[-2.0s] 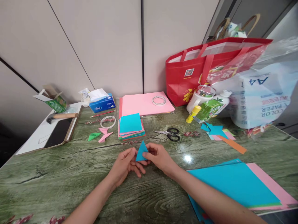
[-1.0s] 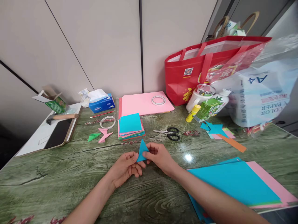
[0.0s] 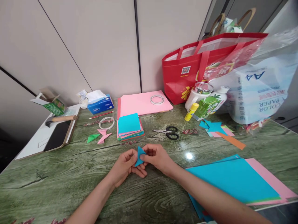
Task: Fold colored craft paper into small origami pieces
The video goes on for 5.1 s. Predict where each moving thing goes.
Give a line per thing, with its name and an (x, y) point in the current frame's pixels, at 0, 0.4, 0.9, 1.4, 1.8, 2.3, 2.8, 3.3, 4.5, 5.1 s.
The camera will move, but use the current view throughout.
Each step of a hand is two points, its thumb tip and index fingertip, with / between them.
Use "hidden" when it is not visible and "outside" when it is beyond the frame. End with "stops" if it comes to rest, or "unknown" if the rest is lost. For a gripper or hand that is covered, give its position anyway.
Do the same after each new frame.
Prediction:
folded blue origami piece: (140, 156) (141, 160) (139, 158) (143, 150) (143, 151) (140, 149) (142, 150) (139, 152) stops
left hand: (139, 154)/(141, 160) (142, 157)/(139, 161) (141, 155)/(137, 160) (139, 153)/(139, 165) (141, 156)/(138, 166) (140, 154)/(140, 153) (138, 152)/(138, 155) (133, 156)/(134, 154) (138, 154)/(136, 150) (139, 156)/(138, 151)
right hand: (139, 158)/(141, 157) (139, 159)/(140, 159) (139, 162)/(139, 159) (143, 151)/(143, 150) (142, 152)/(142, 151) (142, 151)/(141, 151) (144, 152)/(145, 151) (138, 160)/(138, 149) (140, 154)/(140, 152) (142, 152)/(141, 154)

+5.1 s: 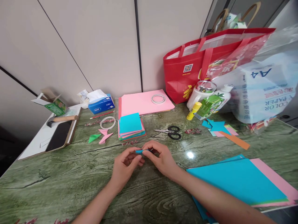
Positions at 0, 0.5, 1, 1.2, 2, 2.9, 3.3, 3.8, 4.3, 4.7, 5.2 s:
folded blue origami piece: (140, 152) (142, 152) (144, 153) (144, 153) (142, 151) (143, 154) (145, 152) (140, 150) (141, 153) (146, 158) (132, 148)
left hand: (140, 156)/(140, 151) (138, 153)/(136, 156) (140, 156)/(141, 154) (140, 155)/(141, 155) (137, 152)/(137, 151) (144, 156)/(140, 156) (142, 155)/(142, 154) (138, 154)/(139, 150) (142, 155)/(142, 150) (149, 162)/(149, 167) (136, 150)/(137, 151)
right hand: (144, 152)/(143, 154) (143, 154)/(142, 152) (142, 157)/(141, 154) (142, 156)/(142, 153) (143, 153)/(144, 153) (143, 155)/(143, 151) (142, 155)/(144, 149) (145, 149)/(144, 147) (145, 148)/(143, 147) (145, 149)/(145, 146) (171, 136)/(165, 127)

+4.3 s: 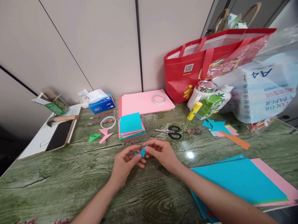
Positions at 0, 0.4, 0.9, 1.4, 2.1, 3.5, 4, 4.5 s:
folded blue origami piece: (142, 152) (146, 158) (133, 147) (128, 146) (127, 145) (136, 150) (131, 146) (132, 146)
black-handled scissors: (170, 131) (170, 131) (165, 131) (155, 139) (155, 140) (152, 147) (144, 150) (144, 150)
left hand: (142, 155)/(143, 150) (149, 162)/(149, 166) (136, 150)/(137, 151) (131, 147)/(134, 146) (129, 147)/(129, 145) (140, 152)/(142, 149) (135, 149)/(134, 147) (135, 149)/(135, 147)
right hand: (146, 148)/(144, 147) (146, 149)/(146, 145) (172, 136)/(166, 127) (164, 139)/(160, 133) (162, 143)/(156, 135) (158, 151)/(155, 147) (146, 159)/(140, 144) (149, 157)/(141, 145)

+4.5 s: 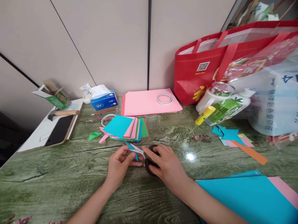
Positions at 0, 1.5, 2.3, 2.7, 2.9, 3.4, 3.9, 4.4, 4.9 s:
folded blue origami piece: (133, 151) (133, 151) (133, 153) (134, 153) (135, 154) (136, 155) stops

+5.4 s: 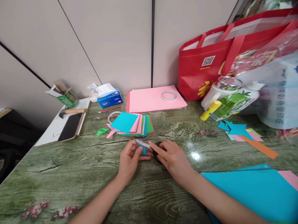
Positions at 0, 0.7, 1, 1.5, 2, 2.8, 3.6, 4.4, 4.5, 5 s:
folded blue origami piece: (143, 149) (143, 149) (143, 149) (143, 149) (143, 149) (142, 149) (143, 149) (144, 150) (144, 150) (110, 136)
black-handled scissors: (152, 149) (151, 149) (151, 149) (151, 149) (150, 150) (149, 149) (149, 149) (162, 138) (163, 139) (169, 132)
left hand: (144, 148)/(143, 146) (143, 148)/(142, 146) (144, 148)/(143, 145) (144, 148)/(143, 147) (144, 148)/(143, 146) (143, 149)/(143, 145) (143, 149)/(144, 147) (145, 150)/(144, 138) (145, 149)/(143, 138) (119, 136)/(113, 139)
right hand: (158, 152)/(149, 143) (159, 153)/(149, 144) (159, 153)/(149, 144) (158, 154)/(148, 144) (158, 154)/(148, 145) (156, 154)/(147, 145) (156, 154)/(148, 144) (167, 143)/(163, 131) (169, 143)/(165, 131) (174, 137)/(173, 125)

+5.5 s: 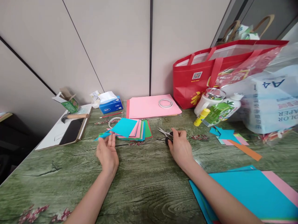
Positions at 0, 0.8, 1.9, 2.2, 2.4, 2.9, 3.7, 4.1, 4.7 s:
folded blue origami piece: (104, 135) (106, 142) stops
black-handled scissors: (168, 135) (179, 134) stops
small blue paper square: (124, 128) (124, 128) (146, 139) (154, 140) (156, 137) (158, 139) (163, 135) (161, 134) (148, 146)
left hand: (101, 137)/(106, 138) (120, 142)/(123, 138) (137, 156)/(139, 143) (138, 153)/(142, 145) (127, 144)/(127, 136) (125, 141)/(125, 133) (127, 142)/(129, 135) (129, 142)/(131, 135) (144, 150)/(143, 153)
right hand: (172, 139)/(172, 130) (169, 142)/(162, 136) (152, 150)/(152, 139) (158, 141)/(158, 134) (160, 137)/(158, 136) (163, 135)/(160, 136) (166, 133)/(164, 134) (164, 134)/(162, 134) (155, 146)/(153, 141)

